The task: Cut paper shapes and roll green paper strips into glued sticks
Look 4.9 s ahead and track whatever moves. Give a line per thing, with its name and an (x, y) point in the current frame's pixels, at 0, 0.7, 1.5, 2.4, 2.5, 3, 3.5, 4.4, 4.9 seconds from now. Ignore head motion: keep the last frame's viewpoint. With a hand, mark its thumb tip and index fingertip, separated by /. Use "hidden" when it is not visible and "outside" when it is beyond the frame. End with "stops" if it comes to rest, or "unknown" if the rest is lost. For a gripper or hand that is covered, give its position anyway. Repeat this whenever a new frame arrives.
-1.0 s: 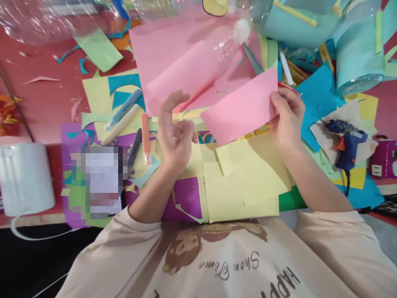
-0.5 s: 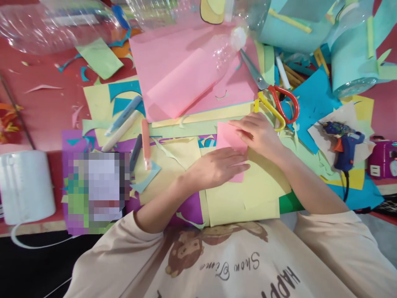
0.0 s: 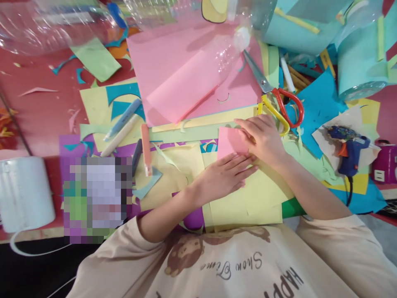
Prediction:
white marker: hidden hidden hidden (278, 137) (279, 138) (286, 127) (275, 172) (259, 161) (280, 136)
black marker cap: hidden hidden hidden hidden hidden hidden (237, 159) (202, 134) (187, 123)
left hand: (244, 182)/(257, 167) (247, 178)/(245, 167) (151, 163)/(143, 162) (233, 172)/(231, 172) (232, 170)/(229, 171) (230, 168)/(227, 169) (235, 176)/(228, 156) (225, 164)/(230, 147) (240, 186)/(248, 168)
right hand: (241, 130)/(233, 123) (238, 158)/(227, 150) (243, 160)/(233, 153) (291, 140)/(293, 146) (281, 142)/(291, 151) (288, 145)/(301, 157) (298, 184)/(313, 196) (251, 159)/(240, 154) (270, 131)/(261, 120)

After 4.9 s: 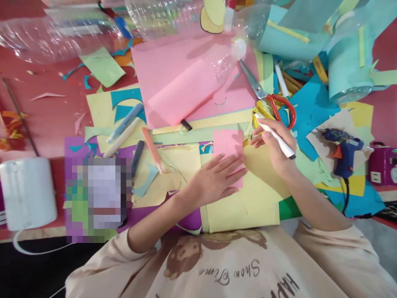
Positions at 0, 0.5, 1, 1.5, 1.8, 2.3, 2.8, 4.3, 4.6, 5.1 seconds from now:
white marker: (275, 138) (257, 142) (259, 143) (256, 143) (256, 143) (254, 142) (257, 140) (242, 155) stops
left hand: (237, 187)/(245, 169) (246, 193)/(257, 172) (245, 199)/(258, 181) stops
right hand: (265, 133)/(256, 123) (246, 146)/(240, 130) (248, 146)/(241, 131) (245, 146)/(239, 132) (245, 147)/(239, 132) (245, 147)/(238, 134) (248, 145)/(241, 129) (227, 156)/(224, 153) stops

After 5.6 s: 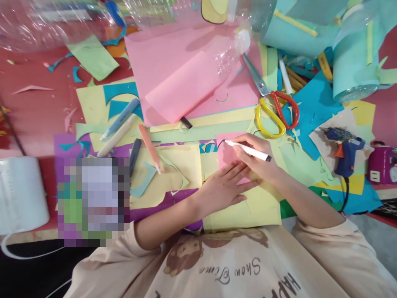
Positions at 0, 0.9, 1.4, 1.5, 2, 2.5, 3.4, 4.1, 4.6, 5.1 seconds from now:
white marker: (248, 150) (258, 147) (262, 147) (264, 147) (268, 146) (272, 145) (290, 146) (283, 140) (267, 141) (258, 149)
black marker cap: (186, 123) (186, 123) (186, 123) (186, 123) (186, 123) (186, 123) (186, 123) (186, 127) (222, 145) (225, 152)
left hand: (247, 198)/(259, 179) (246, 197)/(260, 180) (245, 197)/(260, 180) (246, 197)/(260, 180) (246, 197)/(260, 179) (246, 198)/(260, 180) (247, 189)/(257, 172) (182, 130)/(185, 123) (221, 149)/(224, 144) (224, 156)/(227, 150)
right hand: (234, 148)/(232, 147) (243, 141)/(244, 145) (247, 142)/(250, 148) (248, 141)/(251, 148) (251, 141)/(253, 149) (257, 141)/(260, 150) (271, 137)/(267, 144) (270, 130)/(266, 142) (267, 133)/(256, 138) (253, 146)/(248, 150)

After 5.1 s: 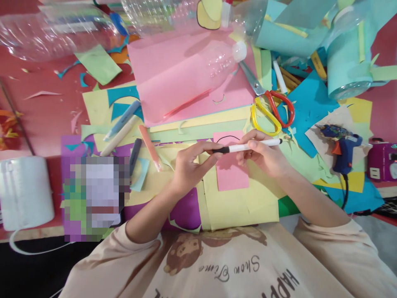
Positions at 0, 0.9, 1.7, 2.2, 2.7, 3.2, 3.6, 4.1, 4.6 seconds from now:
small pink paper piece: (231, 161) (231, 161) (231, 161) (230, 158) (230, 158) (229, 155) (219, 146) (208, 141) (210, 144)
white marker: (252, 146) (249, 146) (204, 120) (204, 120) (204, 120) (204, 120) (204, 120) (204, 120) hidden
black marker cap: (221, 150) (220, 152) (182, 127) stops
red and yellow scissors: (265, 96) (265, 96) (265, 96) (265, 96) (265, 96) (265, 96) (265, 96) (268, 94) (329, 129)
plastic bottle wrapped in pink paper: (190, 84) (190, 84) (190, 84) (190, 84) (190, 84) (190, 84) (190, 84) (190, 76) (201, 93)
left hand: (220, 154)/(223, 147) (221, 156)/(221, 151) (194, 130)/(183, 111) (233, 175)/(239, 172) (232, 170)/(241, 166) (230, 162)/(232, 162) (220, 152)/(223, 150) (212, 145)/(212, 143) (211, 145)/(210, 144)
right hand: (247, 143)/(243, 147) (243, 144)/(241, 149) (241, 141)/(238, 130) (241, 146)/(239, 137) (245, 142)/(243, 130) (249, 137)/(249, 127) (268, 119)/(272, 101) (272, 115)/(273, 97) (347, 166)/(314, 144)

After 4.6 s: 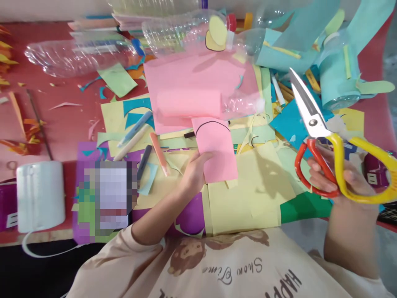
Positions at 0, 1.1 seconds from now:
red and yellow scissors: (323, 137) (275, 173)
left hand: (216, 151)/(215, 150) (212, 158)/(211, 160)
right hand: (340, 169)/(311, 150) (282, 167)/(274, 188)

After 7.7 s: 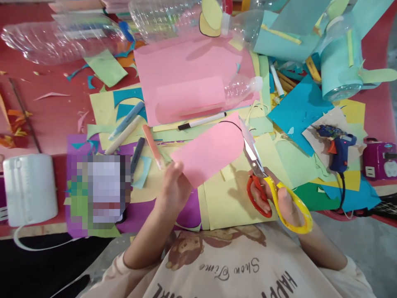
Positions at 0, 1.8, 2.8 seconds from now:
left hand: (180, 156)/(194, 152) (202, 163)/(199, 159) (198, 160)/(196, 153)

